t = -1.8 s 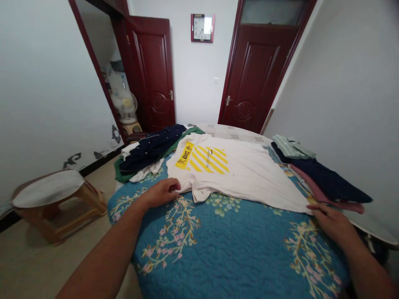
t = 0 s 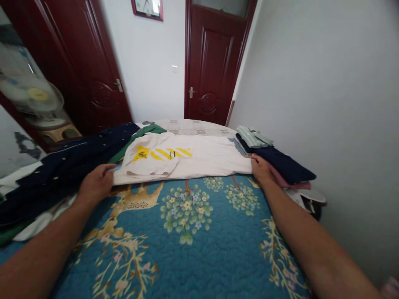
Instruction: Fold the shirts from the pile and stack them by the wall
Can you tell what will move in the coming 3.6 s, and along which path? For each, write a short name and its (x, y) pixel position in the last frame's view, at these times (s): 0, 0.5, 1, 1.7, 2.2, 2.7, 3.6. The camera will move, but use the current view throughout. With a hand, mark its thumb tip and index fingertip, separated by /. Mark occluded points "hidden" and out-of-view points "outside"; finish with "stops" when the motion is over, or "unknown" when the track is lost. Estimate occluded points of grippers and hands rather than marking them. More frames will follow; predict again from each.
white T-shirt with yellow print: (190, 156) (192, 173) (194, 174) (193, 171) (193, 172) (191, 175) (186, 180)
left hand: (112, 170)/(114, 167) (94, 207)/(100, 202) (109, 199)/(118, 182) (123, 184)/(125, 181) (118, 190)/(120, 186) (108, 189)/(114, 184) (102, 197)/(109, 188)
right hand: (252, 160)/(248, 157) (261, 175)/(258, 173) (258, 173)/(256, 173) (260, 169)/(257, 163) (259, 173)/(257, 172) (247, 173)/(245, 168) (165, 196)/(166, 198)

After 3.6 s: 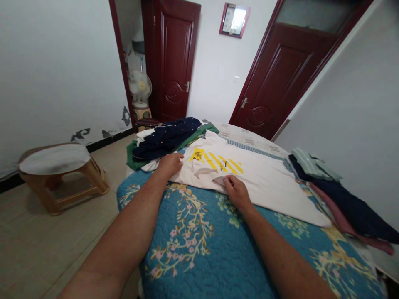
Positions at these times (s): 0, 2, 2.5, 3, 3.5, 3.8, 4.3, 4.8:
left hand: (181, 162)/(184, 158) (198, 164)/(195, 163) (207, 177)/(194, 186) (229, 194)/(229, 180) (211, 167)/(212, 166) (203, 156)/(208, 161) (198, 167)/(200, 158) (195, 174)/(199, 161)
right hand: (224, 179)/(222, 182) (230, 178)/(230, 177) (226, 179)/(223, 174) (229, 175)/(223, 173) (231, 174)/(225, 171) (228, 176)/(224, 173) (225, 181)/(221, 179) (225, 183)/(221, 181)

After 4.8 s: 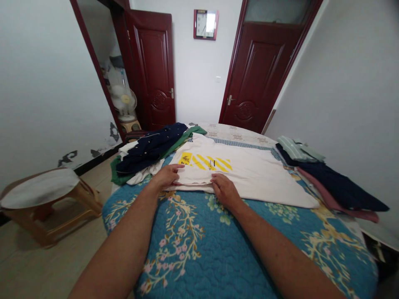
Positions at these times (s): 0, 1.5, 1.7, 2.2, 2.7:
left hand: (182, 179)/(186, 165) (205, 185)/(198, 171) (205, 184)/(197, 169) (204, 183)/(196, 168) (201, 181)/(194, 165)
right hand: (214, 183)/(209, 182) (206, 186)/(207, 176) (206, 185)/(212, 172) (228, 182)/(234, 173) (301, 190)/(302, 188)

